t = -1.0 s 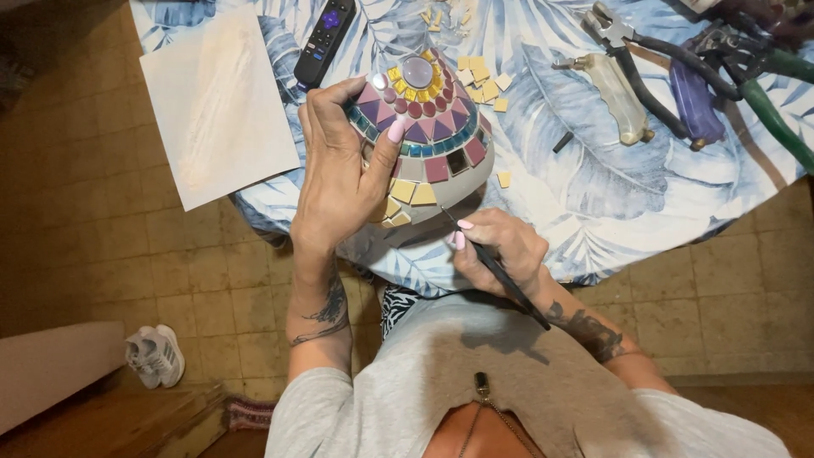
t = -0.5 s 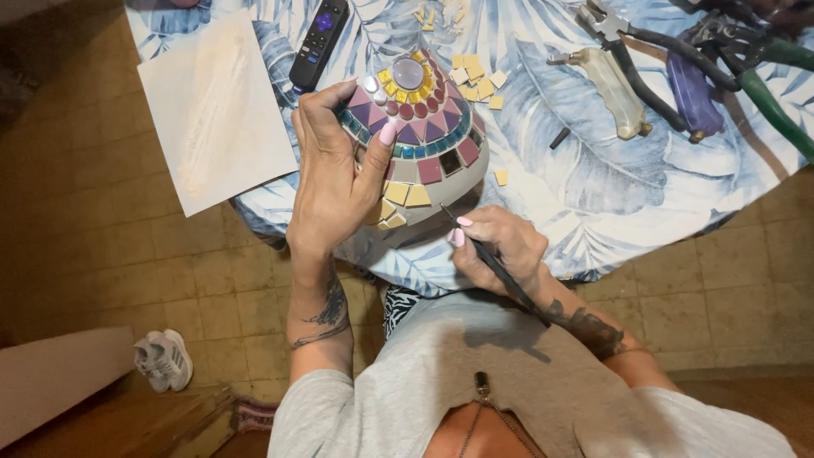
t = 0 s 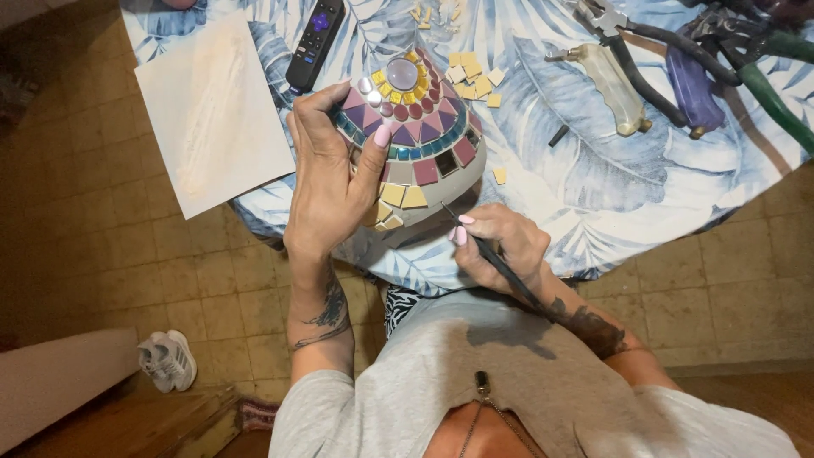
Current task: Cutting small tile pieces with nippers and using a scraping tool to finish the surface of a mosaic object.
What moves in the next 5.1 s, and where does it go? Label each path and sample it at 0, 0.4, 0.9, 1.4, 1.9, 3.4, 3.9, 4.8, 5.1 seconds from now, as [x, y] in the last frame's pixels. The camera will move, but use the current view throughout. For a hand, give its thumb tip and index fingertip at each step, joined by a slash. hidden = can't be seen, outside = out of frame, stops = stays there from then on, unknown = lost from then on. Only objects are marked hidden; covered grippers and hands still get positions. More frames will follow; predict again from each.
black-handled scraping tool: [500, 265] [506, 262] [529, 248] [526, 250] [531, 258] [537, 251] [544, 245] [547, 238] [548, 234]
left hand: [384, 132]/[343, 90] [384, 132]/[343, 90] [379, 138]/[340, 97] [404, 49]/[346, 116] [369, 66]/[333, 131] [355, 84]/[344, 139] [369, 77]/[369, 132] [364, 86]/[364, 140] [361, 90]/[362, 141]
right hand: [460, 235]/[463, 220] [468, 228]/[471, 215] [488, 215]/[494, 211] [482, 234]/[481, 224] [482, 244]/[477, 233] [482, 220]/[478, 209] [490, 213]/[483, 208] [494, 207]/[490, 202] [494, 202]/[490, 200]

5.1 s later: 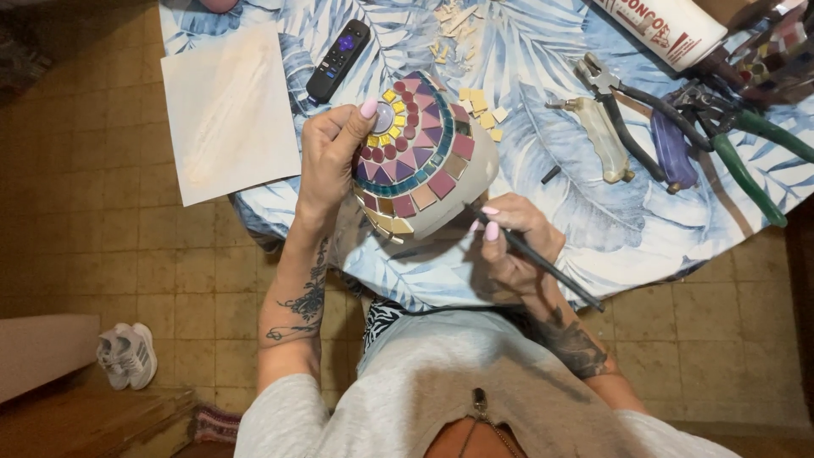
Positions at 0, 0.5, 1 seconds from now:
right hand: [488, 222]/[485, 220] [494, 218]/[490, 215] [501, 210]/[497, 210]

